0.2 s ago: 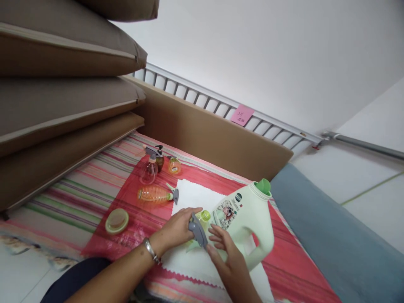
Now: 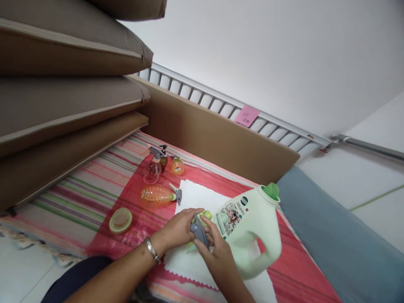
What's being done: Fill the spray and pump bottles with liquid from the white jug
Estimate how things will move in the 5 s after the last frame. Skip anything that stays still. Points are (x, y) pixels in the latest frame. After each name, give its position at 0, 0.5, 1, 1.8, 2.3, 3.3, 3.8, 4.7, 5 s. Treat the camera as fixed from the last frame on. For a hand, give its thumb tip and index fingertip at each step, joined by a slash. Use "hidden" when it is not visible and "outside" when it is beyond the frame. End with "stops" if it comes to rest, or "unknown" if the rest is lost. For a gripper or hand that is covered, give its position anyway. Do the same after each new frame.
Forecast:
round yellow spray bottle: (205, 219) (198, 225) (200, 228) (199, 229) (199, 229) (198, 236) (197, 231) (195, 237) (192, 237)
gray trigger spray head: (199, 231) (212, 234) (217, 228) (224, 219) (223, 218) (220, 218) (216, 213) stops
left hand: (193, 233)/(204, 210) (200, 248)/(206, 213) (201, 245)/(206, 213) (201, 245)/(206, 213) (201, 245)/(206, 213) (215, 230)/(209, 209) (218, 222)/(208, 214) (218, 230)/(215, 214) (216, 229)/(213, 216)
right hand: (199, 238)/(200, 217) (210, 235)/(207, 221) unknown

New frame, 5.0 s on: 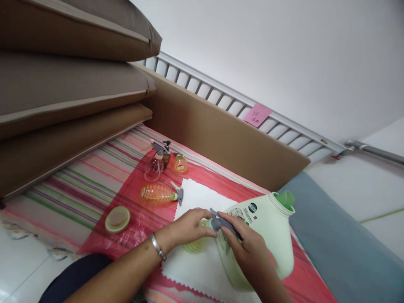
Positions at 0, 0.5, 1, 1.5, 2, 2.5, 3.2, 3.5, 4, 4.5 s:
left hand: (221, 239)/(218, 223) (222, 241)/(220, 222) (220, 236)/(214, 216) (220, 236)/(214, 220) (220, 239)/(216, 223) (219, 244)/(219, 226) (221, 243)/(216, 223) (218, 246)/(218, 224) (218, 249)/(218, 221) (219, 243)/(216, 223)

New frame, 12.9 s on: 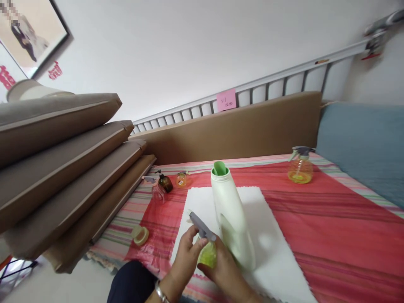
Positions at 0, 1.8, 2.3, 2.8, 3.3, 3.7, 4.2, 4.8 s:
ribbed yellow spray bottle: (208, 253) (201, 252) (198, 254) (204, 252) (202, 247) (205, 246) (203, 245) (201, 236)
gray trigger spray head: (201, 226) (198, 224) (197, 225) (191, 223) (163, 214) (186, 223) (183, 221) (182, 219)
left hand: (208, 237)/(207, 228) (200, 236)/(198, 225) (201, 235)/(203, 224) (196, 229)/(197, 222) (171, 213)/(170, 214) (194, 226)/(198, 226) (186, 222)/(178, 212) (186, 225)/(179, 209)

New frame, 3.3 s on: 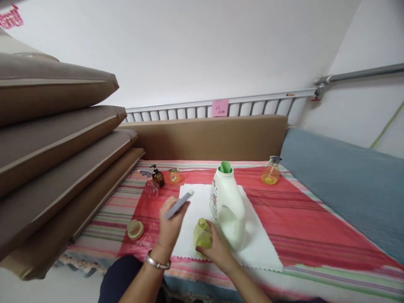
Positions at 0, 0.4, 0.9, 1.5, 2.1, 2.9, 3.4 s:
white jug with green spout: (228, 205) (228, 205) (228, 205) (228, 205) (228, 205) (228, 205) (241, 218)
ribbed yellow spray bottle: (203, 236) (205, 235) (203, 234) (202, 226) stops
gray trigger spray head: (179, 205) (191, 215) (186, 213) (185, 212) (186, 206) (192, 204) (192, 204)
left hand: (188, 204)/(185, 206) (199, 217)/(200, 217) (191, 214)/(179, 205) (190, 217)/(181, 203) (192, 219)/(194, 214) (208, 222)/(202, 212) (210, 225)/(202, 212)
right hand: (200, 248)/(204, 222) (200, 246)/(206, 221) (200, 244)/(205, 220) (197, 232)/(205, 213) (197, 231)/(204, 213) (240, 219)/(245, 214) (246, 211)/(253, 218)

